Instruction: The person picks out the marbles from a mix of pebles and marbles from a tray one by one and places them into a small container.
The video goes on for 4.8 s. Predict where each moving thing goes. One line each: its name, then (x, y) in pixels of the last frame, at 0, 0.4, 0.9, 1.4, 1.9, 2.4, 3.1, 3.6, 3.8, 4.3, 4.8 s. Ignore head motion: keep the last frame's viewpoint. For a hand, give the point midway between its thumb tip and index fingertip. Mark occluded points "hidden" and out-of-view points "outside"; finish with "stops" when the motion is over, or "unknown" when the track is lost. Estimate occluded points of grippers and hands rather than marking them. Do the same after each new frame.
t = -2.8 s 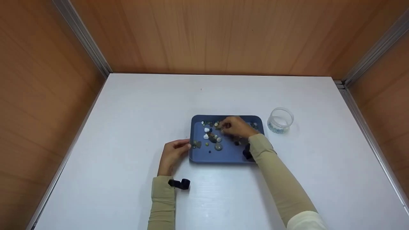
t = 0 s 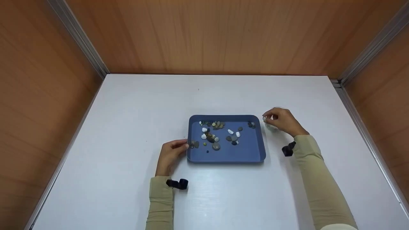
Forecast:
pale green glass marble: (265, 118) (269, 118) (275, 117) (279, 116) (282, 116) hidden hidden hidden hidden hidden hidden
right hand: (261, 119) (267, 118) (272, 118) (277, 118) (280, 117) (280, 118) (277, 117) (267, 114) (263, 114) (252, 114) (241, 115)

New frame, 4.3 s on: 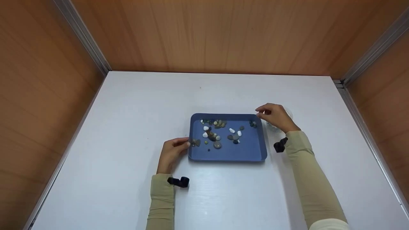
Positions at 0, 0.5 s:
right hand: (254, 114) (243, 114)

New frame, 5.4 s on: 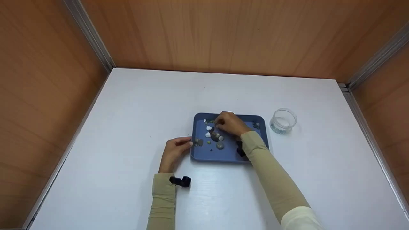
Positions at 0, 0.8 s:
clear glass marble: (216, 124) (225, 122)
right hand: (213, 125) (223, 123)

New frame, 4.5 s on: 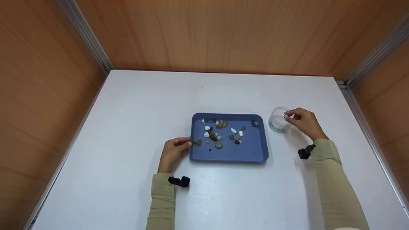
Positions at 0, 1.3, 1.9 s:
right hand: (283, 117) (279, 114) (270, 111)

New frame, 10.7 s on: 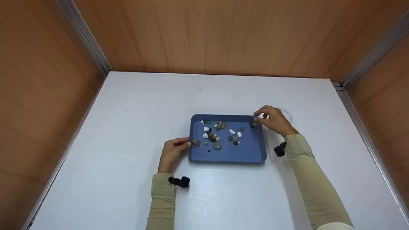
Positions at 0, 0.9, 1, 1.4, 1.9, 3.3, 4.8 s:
blue glass marble: (256, 117) (273, 115) (274, 115) (279, 115) (282, 114) hidden hidden
right hand: (252, 118) (269, 116) (271, 116) (276, 117) (279, 116) (282, 115) (257, 109)

